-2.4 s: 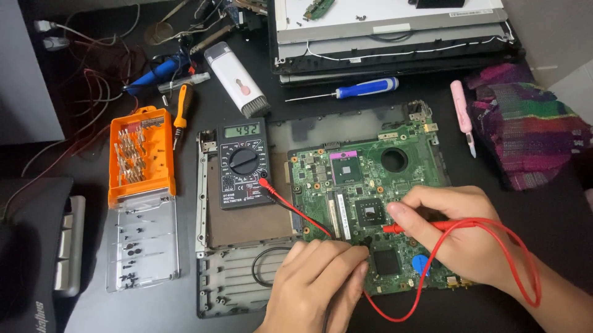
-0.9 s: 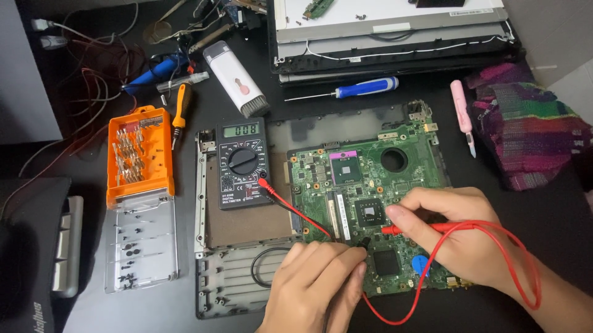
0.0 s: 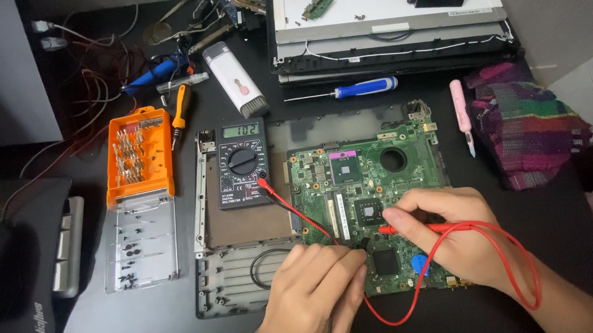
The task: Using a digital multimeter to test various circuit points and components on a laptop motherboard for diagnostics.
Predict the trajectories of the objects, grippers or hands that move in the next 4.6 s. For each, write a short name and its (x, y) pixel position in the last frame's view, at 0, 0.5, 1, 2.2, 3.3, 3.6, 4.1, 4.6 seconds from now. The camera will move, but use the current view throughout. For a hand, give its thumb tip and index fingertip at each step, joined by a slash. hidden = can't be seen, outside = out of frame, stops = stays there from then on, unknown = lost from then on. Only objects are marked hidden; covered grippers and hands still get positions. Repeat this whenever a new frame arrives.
right hand: (388, 214)/(399, 230) (389, 213)/(395, 231) (388, 213)/(396, 231) (388, 212)/(394, 231) (383, 224)/(391, 234) stops

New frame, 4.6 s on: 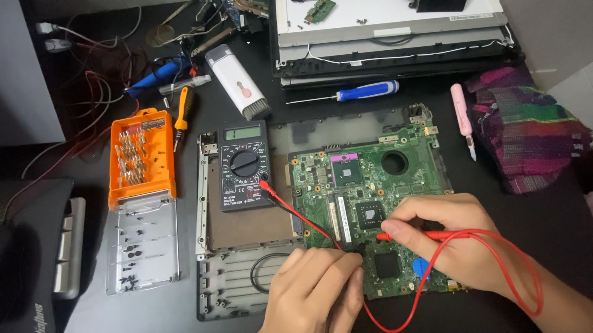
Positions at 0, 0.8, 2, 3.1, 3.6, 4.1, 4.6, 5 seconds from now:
right hand: (384, 226)/(388, 238) (384, 228)/(390, 238) (386, 224)/(398, 239) stops

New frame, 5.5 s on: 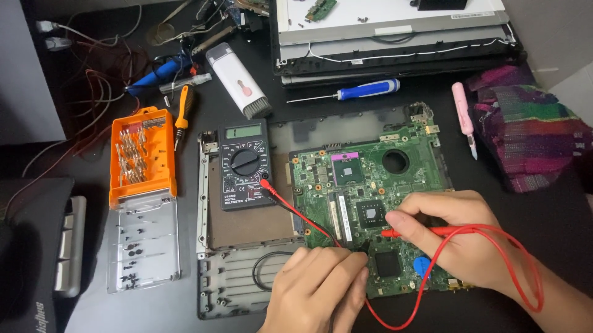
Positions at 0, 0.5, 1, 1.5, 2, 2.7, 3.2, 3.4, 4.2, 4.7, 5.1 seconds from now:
right hand: (390, 217)/(402, 236) (390, 217)/(401, 237) (390, 216)/(398, 235) (393, 213)/(404, 234) (394, 208)/(417, 235) (394, 210)/(422, 236) (394, 208)/(418, 235) (394, 208)/(416, 235) (394, 210)/(415, 234) (395, 207)/(417, 235) (398, 202)/(426, 231)

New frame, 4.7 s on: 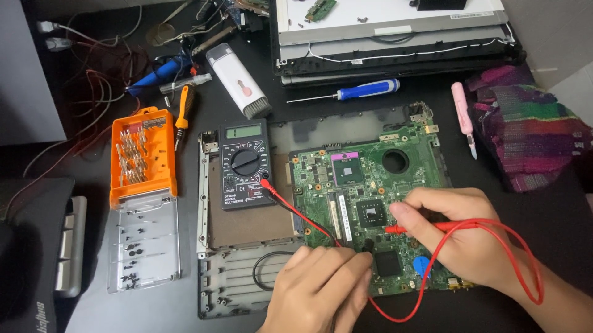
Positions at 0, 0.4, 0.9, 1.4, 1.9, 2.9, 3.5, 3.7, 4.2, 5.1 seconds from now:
black multimeter probe: (367, 248) (369, 249) (369, 247) (369, 246) (369, 246) (372, 247) (372, 247) (373, 247) (373, 247) (356, 261)
left hand: (366, 268)/(370, 256) (366, 272)/(372, 261) (368, 272)/(373, 258) (368, 273)/(373, 258) (368, 271)/(373, 258) (369, 271)/(375, 257) (370, 271)/(376, 257) (372, 270)/(376, 257) (372, 272)/(375, 258) (357, 273)/(367, 272)
right hand: (395, 207)/(417, 234) (398, 201)/(426, 230) (398, 202)/(425, 232) (398, 203)/(430, 232) (398, 204)/(428, 232) (400, 200)/(430, 229) (400, 201)/(433, 229) (400, 201)/(435, 228) (402, 201)/(437, 229) (401, 202)/(416, 230)

